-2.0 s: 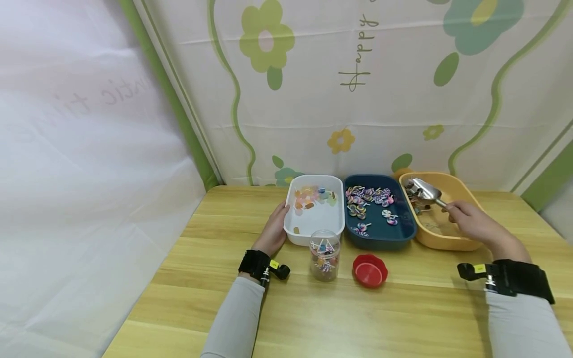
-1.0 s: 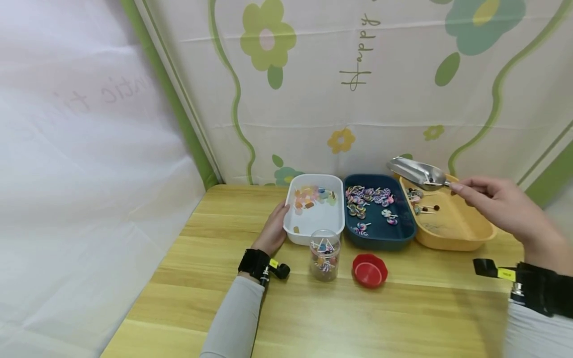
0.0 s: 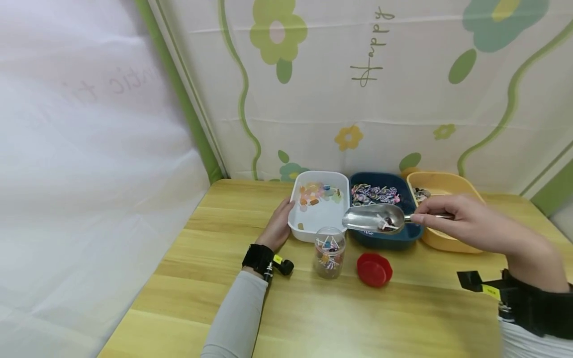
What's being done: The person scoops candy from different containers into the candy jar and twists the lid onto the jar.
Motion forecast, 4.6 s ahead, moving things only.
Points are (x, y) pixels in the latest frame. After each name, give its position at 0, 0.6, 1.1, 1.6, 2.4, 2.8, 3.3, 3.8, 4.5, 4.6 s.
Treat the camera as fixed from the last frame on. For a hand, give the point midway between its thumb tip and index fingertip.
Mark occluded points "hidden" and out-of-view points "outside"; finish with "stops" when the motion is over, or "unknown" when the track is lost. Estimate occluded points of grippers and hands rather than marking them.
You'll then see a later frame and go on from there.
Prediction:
metal scoop: (382, 219) (380, 236) (380, 236) (399, 218) (467, 188) (475, 200) (471, 209) (457, 212) (436, 204) (436, 203)
right hand: (422, 224) (414, 236) (415, 236) (440, 222) (506, 197) (512, 206) (502, 215) (487, 217) (454, 220) (453, 220)

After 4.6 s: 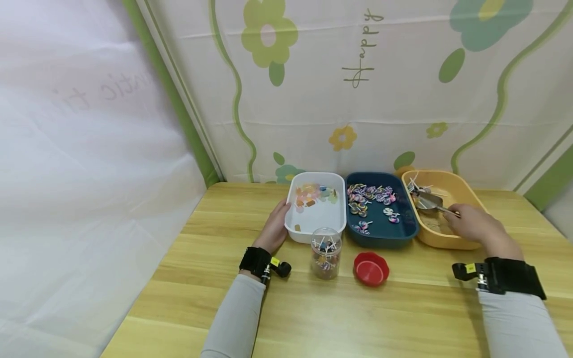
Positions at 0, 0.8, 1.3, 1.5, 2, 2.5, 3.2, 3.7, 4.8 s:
metal scoop: (431, 201) (435, 199) (435, 200) (432, 196) (431, 188) (424, 169) (375, 225) (376, 231) (466, 191)
right hand: (448, 217) (455, 210) (458, 209) (454, 208) (455, 203) (456, 186) (412, 223) (409, 228) (502, 197)

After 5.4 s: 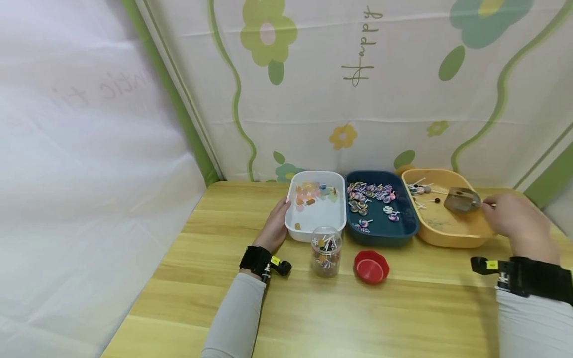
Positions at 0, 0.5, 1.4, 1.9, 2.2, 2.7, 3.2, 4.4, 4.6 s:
metal scoop: (464, 201) (429, 199) (434, 197) (430, 195) (428, 196) (429, 190) (431, 196) (399, 191) (388, 202)
right hand: (489, 205) (449, 207) (456, 207) (453, 205) (449, 207) (451, 204) (451, 209) (433, 201) (424, 211)

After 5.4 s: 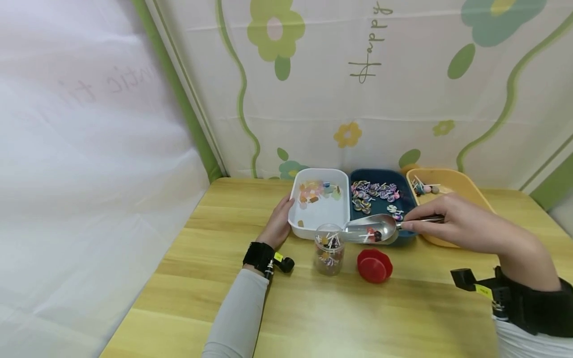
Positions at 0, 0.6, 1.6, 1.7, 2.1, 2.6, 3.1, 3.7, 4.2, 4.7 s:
metal scoop: (379, 230) (381, 228) (453, 191) (451, 194) (449, 202) (435, 199) (434, 198) stops
right hand: (408, 229) (413, 229) (483, 194) (480, 197) (472, 203) (455, 206) stops

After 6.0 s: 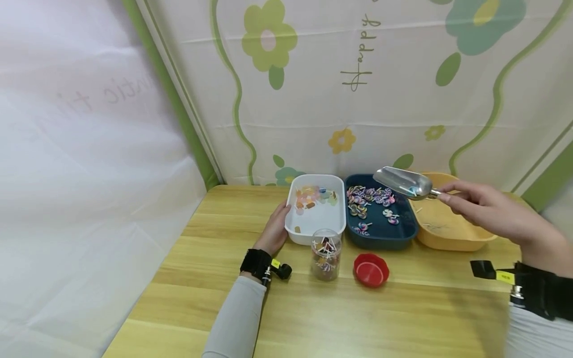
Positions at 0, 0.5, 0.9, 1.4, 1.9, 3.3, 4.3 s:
metal scoop: (409, 184) (392, 203) (383, 216) (373, 233) (373, 231) (451, 209) (426, 202)
right hand: (444, 200) (429, 209) unknown

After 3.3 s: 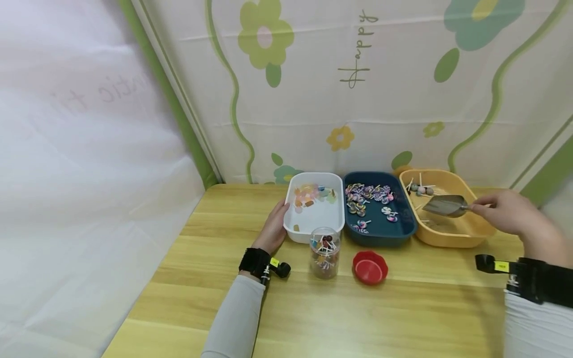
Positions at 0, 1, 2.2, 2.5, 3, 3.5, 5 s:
metal scoop: (449, 206) (425, 199) (426, 193) (428, 194) (426, 186) (420, 173) (372, 234)
right hand: (474, 204) (442, 213) (443, 208) (446, 209) (448, 203) (447, 191) (402, 229)

